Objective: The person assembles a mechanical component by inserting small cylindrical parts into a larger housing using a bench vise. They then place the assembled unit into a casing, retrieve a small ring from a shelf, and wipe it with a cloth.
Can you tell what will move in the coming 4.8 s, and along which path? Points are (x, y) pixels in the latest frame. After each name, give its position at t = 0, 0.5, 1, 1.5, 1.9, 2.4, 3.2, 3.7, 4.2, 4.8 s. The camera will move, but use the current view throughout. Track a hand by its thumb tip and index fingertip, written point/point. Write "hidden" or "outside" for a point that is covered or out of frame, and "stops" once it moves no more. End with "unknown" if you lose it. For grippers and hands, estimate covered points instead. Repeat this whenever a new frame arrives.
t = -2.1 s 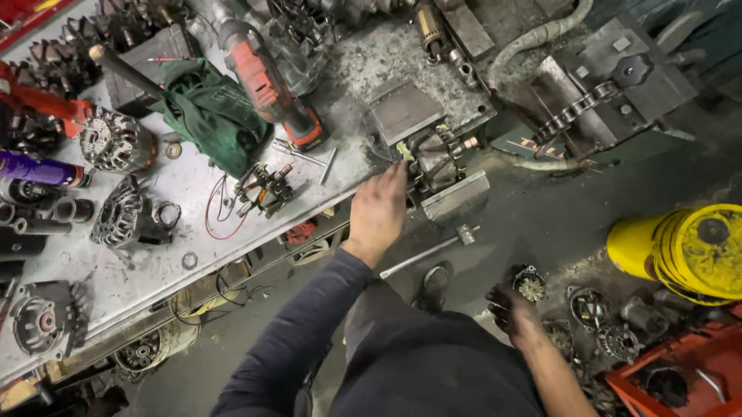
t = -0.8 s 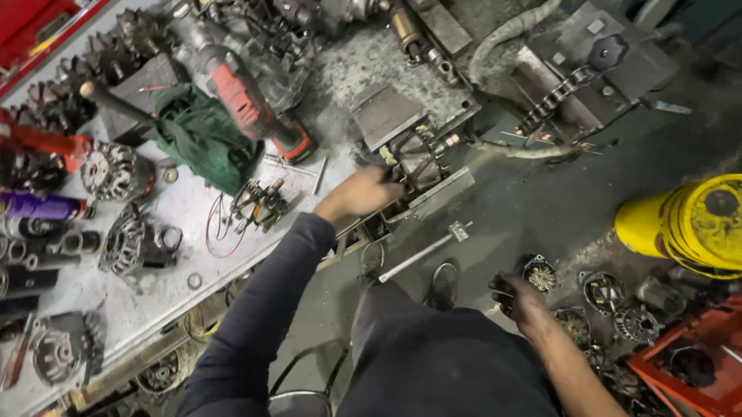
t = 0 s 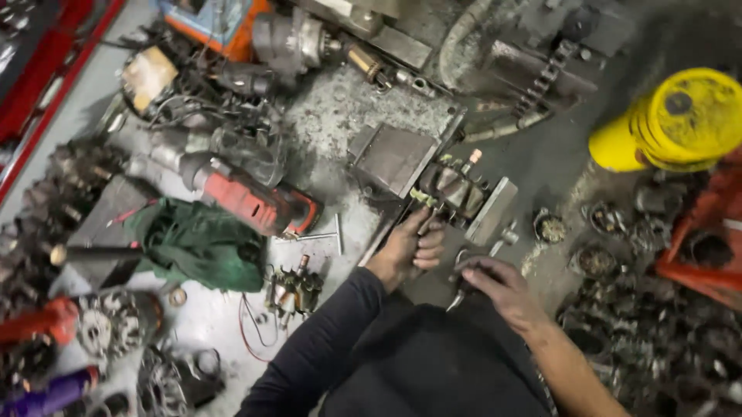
small dark piece of abrasive cloth: (423, 220) (419, 231) (415, 242) (392, 273) (397, 252) (384, 240) (374, 207) (358, 207) (363, 219) (373, 218)
small metal bearing ring: (472, 277) (458, 313) (457, 325) (423, 289) (426, 274) (437, 263) (409, 235) (409, 234) (406, 241) (408, 246)
left hand: (424, 207)/(430, 228) (444, 229)/(435, 231) (416, 227)/(420, 247) (408, 274)/(417, 284) (411, 253)/(415, 251) (404, 263)/(407, 243) (404, 217)/(404, 208) (398, 219)/(395, 210) (400, 227)/(364, 227) (410, 230)/(372, 231)
right hand: (466, 272)/(458, 270) (458, 301)/(453, 295) (455, 316)/(449, 312) (414, 296)/(420, 272) (411, 279)/(420, 266) (422, 259)/(426, 247) (425, 222)/(416, 214) (416, 227)/(414, 221) (393, 255)/(409, 228) (390, 262)/(405, 234)

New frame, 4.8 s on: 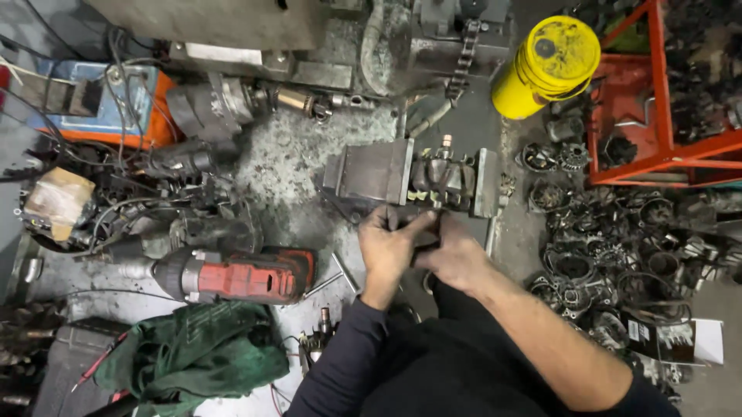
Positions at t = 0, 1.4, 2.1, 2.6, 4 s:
left hand: (429, 211)/(395, 230) (435, 209)/(404, 231) (422, 200)/(399, 216) (427, 200)/(420, 207) (420, 197)/(395, 218)
right hand: (419, 254)/(417, 223) (429, 257)/(436, 231) (420, 256)/(414, 226) (421, 260)/(416, 235) (418, 249)/(443, 205)

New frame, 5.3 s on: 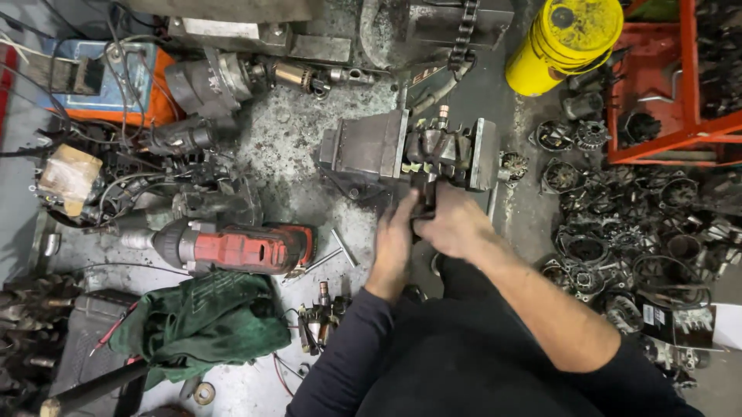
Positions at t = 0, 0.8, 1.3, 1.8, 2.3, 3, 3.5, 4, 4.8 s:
small dark piece of abrasive cloth: hidden hidden hidden hidden (402, 222) (356, 217) (321, 214) (317, 215) (309, 218)
small metal bearing ring: (427, 199) hidden hidden (463, 262) (495, 257) (513, 226) (505, 219) (507, 213) (499, 211)
left hand: (411, 195)/(417, 198) (457, 230)/(420, 194) (439, 210)/(400, 202) (426, 198)/(412, 207) (421, 227)/(390, 231) (349, 207)/(335, 204) (304, 207)/(318, 226) (326, 227)/(307, 227) (321, 202)/(329, 211)
right hand: (420, 225)/(434, 205) (437, 223)/(424, 202) (424, 230)/(412, 209) (464, 278)/(461, 251) (491, 272)/(476, 259) (507, 233)/(492, 225) (502, 223)/(487, 216) (501, 219)/(489, 212) (490, 218)/(482, 211)

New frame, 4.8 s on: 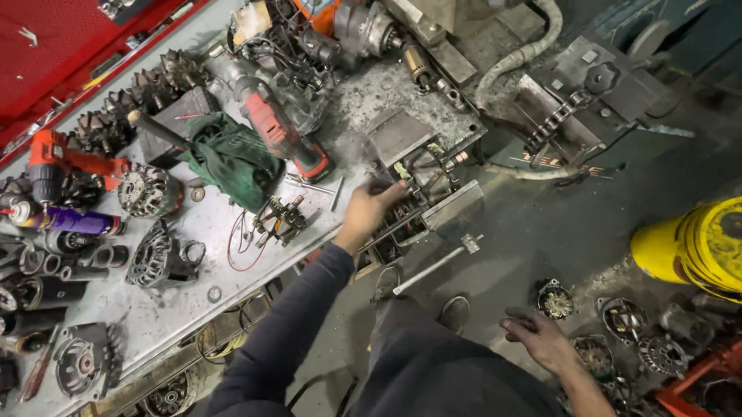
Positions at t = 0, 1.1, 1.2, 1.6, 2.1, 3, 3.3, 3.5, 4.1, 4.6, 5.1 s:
small dark piece of abrasive cloth: (386, 186) (389, 192) (391, 195) (390, 200) (394, 197) (395, 194) (395, 192) (386, 194) (387, 206) (387, 200) (385, 197)
left hand: (401, 185)/(401, 195) (396, 197)/(385, 186) (398, 194)/(394, 194) (391, 189)/(385, 203) (401, 194)/(404, 192) (393, 208)/(388, 192) (396, 201)/(390, 183) (401, 194)/(393, 186) (389, 212)/(386, 196) (398, 211)/(392, 197) (395, 200)/(394, 197)
right hand: (506, 320)/(509, 312) (507, 328)/(510, 320) (505, 328)/(508, 321) (506, 330)/(509, 321) (503, 328)/(509, 319) (507, 330)/(513, 322) (508, 328)/(513, 320) (506, 327)/(511, 319) (505, 330)/(513, 324) stops

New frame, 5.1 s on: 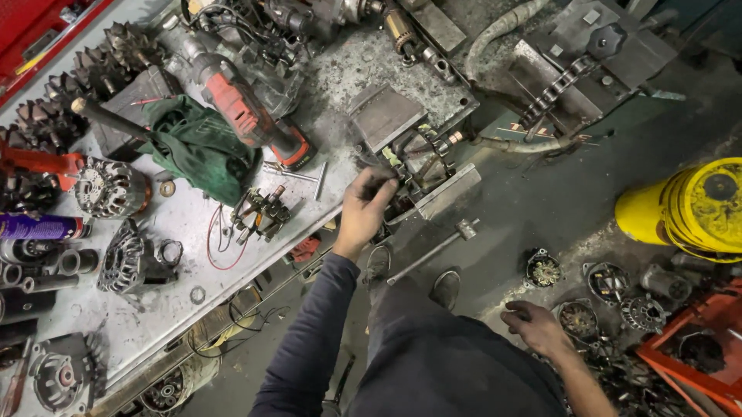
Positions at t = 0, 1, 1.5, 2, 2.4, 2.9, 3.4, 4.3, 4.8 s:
small dark piece of abrasive cloth: (383, 182) (398, 191) (399, 190) (399, 188) (400, 187) (402, 187) (416, 194) (414, 209) (393, 199)
small metal bearing ring: (517, 315) (517, 320) (514, 317) (519, 319) (515, 326) (452, 272) (410, 226) (425, 312) (450, 321)
left hand: (392, 184)/(391, 181) (394, 176)/(400, 175) (397, 200)/(389, 187) (397, 185)/(385, 184) (400, 181)/(387, 197) (409, 192)/(397, 202) (414, 207)/(406, 196) (411, 198)/(419, 215) (401, 198)/(404, 211)
right hand: (503, 314)/(511, 305) (503, 320)/(511, 312) (503, 317)/(508, 310) (505, 319)/(512, 313) (503, 324)/(509, 318) (435, 274)/(438, 253) (404, 233)/(416, 210) (422, 311)/(423, 300) (453, 310)/(452, 307)

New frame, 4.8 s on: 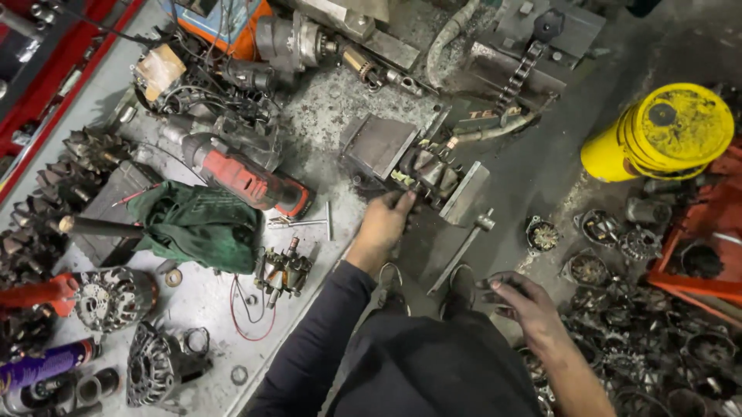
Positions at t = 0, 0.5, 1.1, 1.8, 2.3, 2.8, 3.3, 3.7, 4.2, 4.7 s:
small dark piece of abrasive cloth: (400, 199) (403, 205) (383, 192) (376, 193) (371, 193) (347, 270) (360, 213) (334, 154) stops
small metal bearing ring: (496, 294) (533, 289) (550, 286) (548, 285) (533, 273) (532, 294) (462, 321) hidden hidden hidden
steel vise handle: (460, 255) (460, 255) (460, 255) (460, 255) (460, 255) (460, 255) (460, 255) (439, 309) (432, 300) hidden
left hand: (412, 195)/(417, 206) (412, 198)/(399, 205) (405, 194)/(393, 195) (389, 205)/(376, 191) (376, 182)/(381, 183) (361, 262)/(368, 268) (354, 244)/(366, 232) (365, 253)/(374, 248) (405, 261)/(388, 235) (412, 254)/(392, 246)
right hand: (496, 284)/(492, 281) (530, 280)/(523, 280) (547, 275)/(537, 278) (547, 275)/(537, 276) (530, 263)/(521, 264) (532, 281)/(524, 281) (456, 318)/(454, 312) (443, 305)/(447, 306) (429, 309)/(434, 299) (458, 278)/(454, 269)

